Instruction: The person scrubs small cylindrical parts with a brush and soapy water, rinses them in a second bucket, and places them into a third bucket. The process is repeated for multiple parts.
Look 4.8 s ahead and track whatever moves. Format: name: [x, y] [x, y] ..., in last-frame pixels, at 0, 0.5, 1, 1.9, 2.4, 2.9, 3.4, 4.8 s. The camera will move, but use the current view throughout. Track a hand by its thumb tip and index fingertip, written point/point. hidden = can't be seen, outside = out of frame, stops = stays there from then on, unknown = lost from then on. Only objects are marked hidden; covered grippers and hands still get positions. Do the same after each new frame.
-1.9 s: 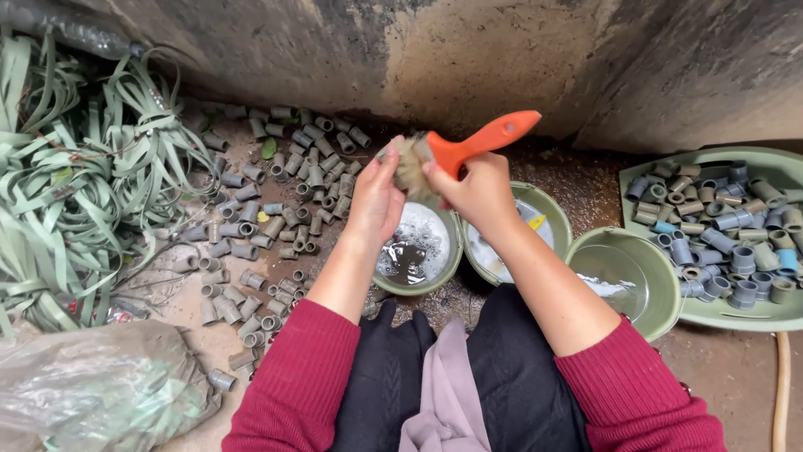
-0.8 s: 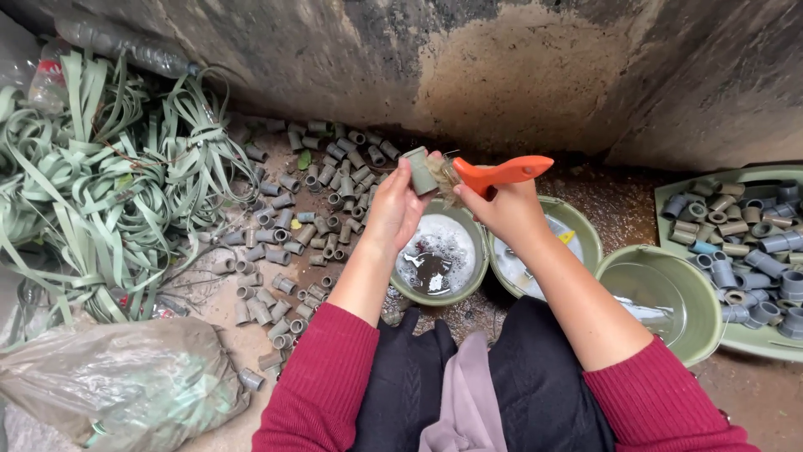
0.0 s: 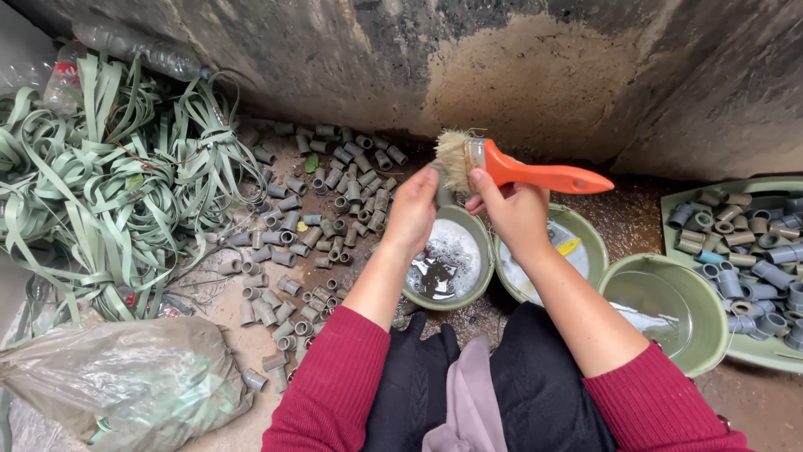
orange-handled paintbrush: [514, 172] [487, 183] [489, 187] [471, 208] [481, 219] [487, 202] [486, 207] [495, 206]
gray-green pipe fitting: [439, 182] [430, 184] [424, 179] [411, 182] [424, 183] [428, 169] [429, 170] hidden
left hand: [437, 171]/[446, 160] [442, 176]/[441, 162] [412, 162]/[439, 163] [403, 174]/[429, 176] [420, 169]/[430, 176] [426, 167]/[436, 161] [423, 169]/[429, 165] [439, 187]/[451, 179]
right hand: [475, 176]/[480, 172] [466, 198]/[470, 202] [464, 197]/[470, 181] [463, 208]/[455, 187] [476, 211]/[464, 187] [472, 193]/[476, 208] [477, 203]/[473, 174] [491, 186]/[476, 199]

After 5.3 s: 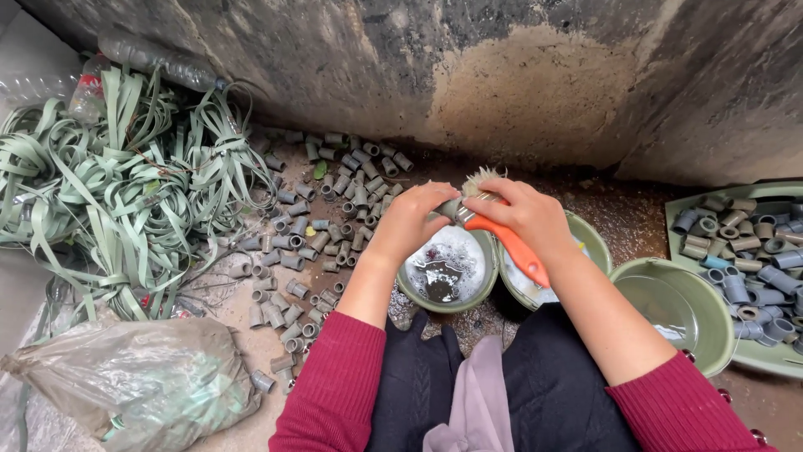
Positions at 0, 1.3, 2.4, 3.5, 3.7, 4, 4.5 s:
orange-handled paintbrush: [494, 226] [509, 205] [488, 187] [490, 203] [497, 221] [508, 192] [535, 172]
gray-green pipe fitting: [449, 207] [447, 212] [437, 197] [444, 199] [447, 202] [453, 200] [436, 181]
left hand: [448, 219]/[457, 195] [447, 228]/[455, 199] [445, 211]/[444, 186] [446, 210]/[454, 183] [448, 212]/[457, 186] [454, 205]/[462, 185] [429, 175]/[433, 157]
right hand: [481, 218]/[471, 200] [508, 208]/[499, 195] [475, 204]/[484, 191] [494, 210]/[482, 190] [485, 213]/[467, 200] [480, 216]/[490, 229] [522, 158]/[519, 185]

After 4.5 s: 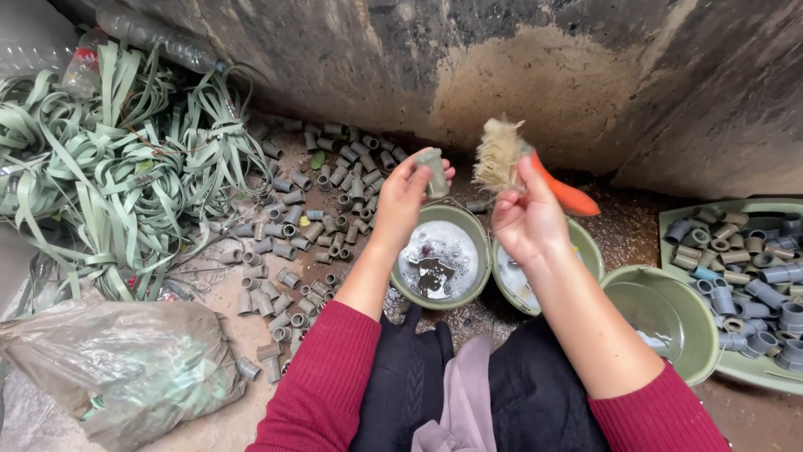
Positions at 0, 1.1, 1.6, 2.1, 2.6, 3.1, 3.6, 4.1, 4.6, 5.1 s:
orange-handled paintbrush: [533, 169] [489, 188] [507, 215] [503, 213] [504, 207] [513, 201] [508, 234] [480, 252] stops
gray-green pipe fitting: [433, 173] [432, 172] [433, 275] [448, 241] [440, 224] [484, 246] hidden hidden hidden hidden
left hand: [427, 167]/[432, 149] [434, 175]/[438, 164] [427, 294]/[425, 285] [454, 254]/[454, 233] [429, 215]/[449, 211] [505, 256]/[491, 258] [437, 287]/[437, 286] [423, 283]/[422, 283] [426, 288]/[426, 292] [434, 297]/[438, 291]
right hand: [521, 155]/[517, 181] [466, 203]/[475, 188] [485, 231]/[505, 238] [486, 219]/[485, 211] [484, 216]/[495, 217] [495, 209]/[505, 197] [495, 239]/[502, 243] [466, 253]/[469, 261] stops

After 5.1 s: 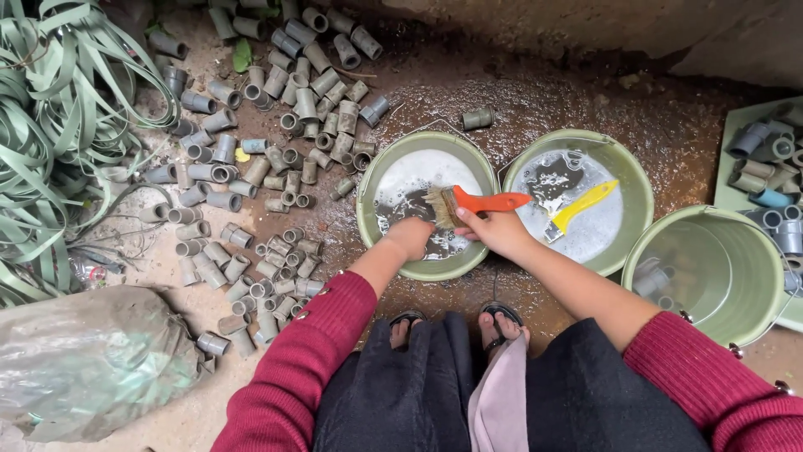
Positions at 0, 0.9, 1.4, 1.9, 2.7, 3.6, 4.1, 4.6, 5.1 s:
orange-handled paintbrush: [474, 203] [482, 188] [475, 203] [480, 199] [462, 214] [465, 213] [459, 223] [510, 176] [479, 203]
gray-brown pipe fitting: hidden [422, 203] [419, 192] [414, 195] [411, 200] [406, 193] [405, 189] [435, 215] [422, 215]
left hand: [421, 248]/[426, 237] [417, 196]/[431, 189] [410, 187]/[422, 178] [401, 190]/[420, 181] [399, 191]/[421, 186] [394, 191]/[416, 181] [398, 189]/[406, 175] [427, 211]/[437, 196] [418, 207]/[431, 196]
right hand: [458, 211]/[465, 205] [455, 190]/[462, 170] [453, 218]/[455, 201] [460, 207]/[460, 192] [444, 226]/[444, 208] [450, 224]/[453, 218] [447, 233]/[447, 218] [489, 176]/[486, 181] [453, 206]/[459, 184]

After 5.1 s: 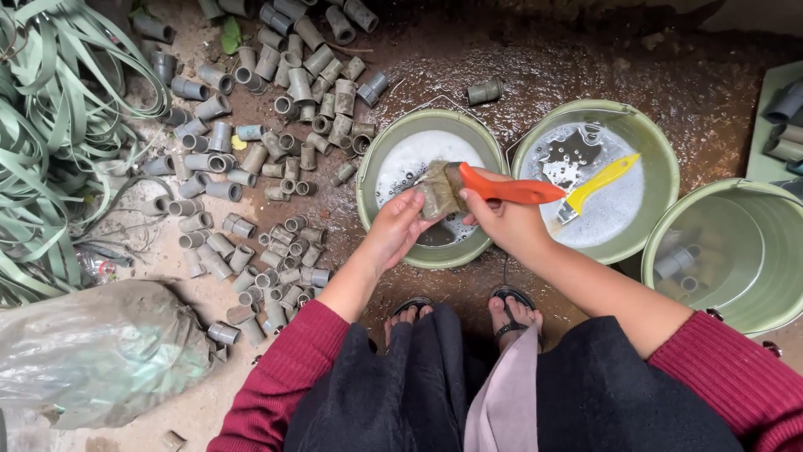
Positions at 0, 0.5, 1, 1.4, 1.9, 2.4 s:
orange-handled paintbrush: [487, 188] [465, 224] [471, 209] [494, 188] [485, 191] [487, 201]
gray-brown pipe fitting: [427, 201] [412, 203] [416, 201] [421, 198] [409, 183] [427, 208]
left hand: [422, 193]/[436, 181] [404, 186]/[426, 178] [405, 188]/[430, 183] [418, 197]/[428, 188] [402, 187]/[410, 173] [432, 207]/[440, 197]
right hand: [458, 193]/[464, 168] [452, 228]/[434, 206] [474, 210]/[450, 190] [470, 191]/[464, 168] [468, 198]/[466, 179] [461, 209]/[456, 190]

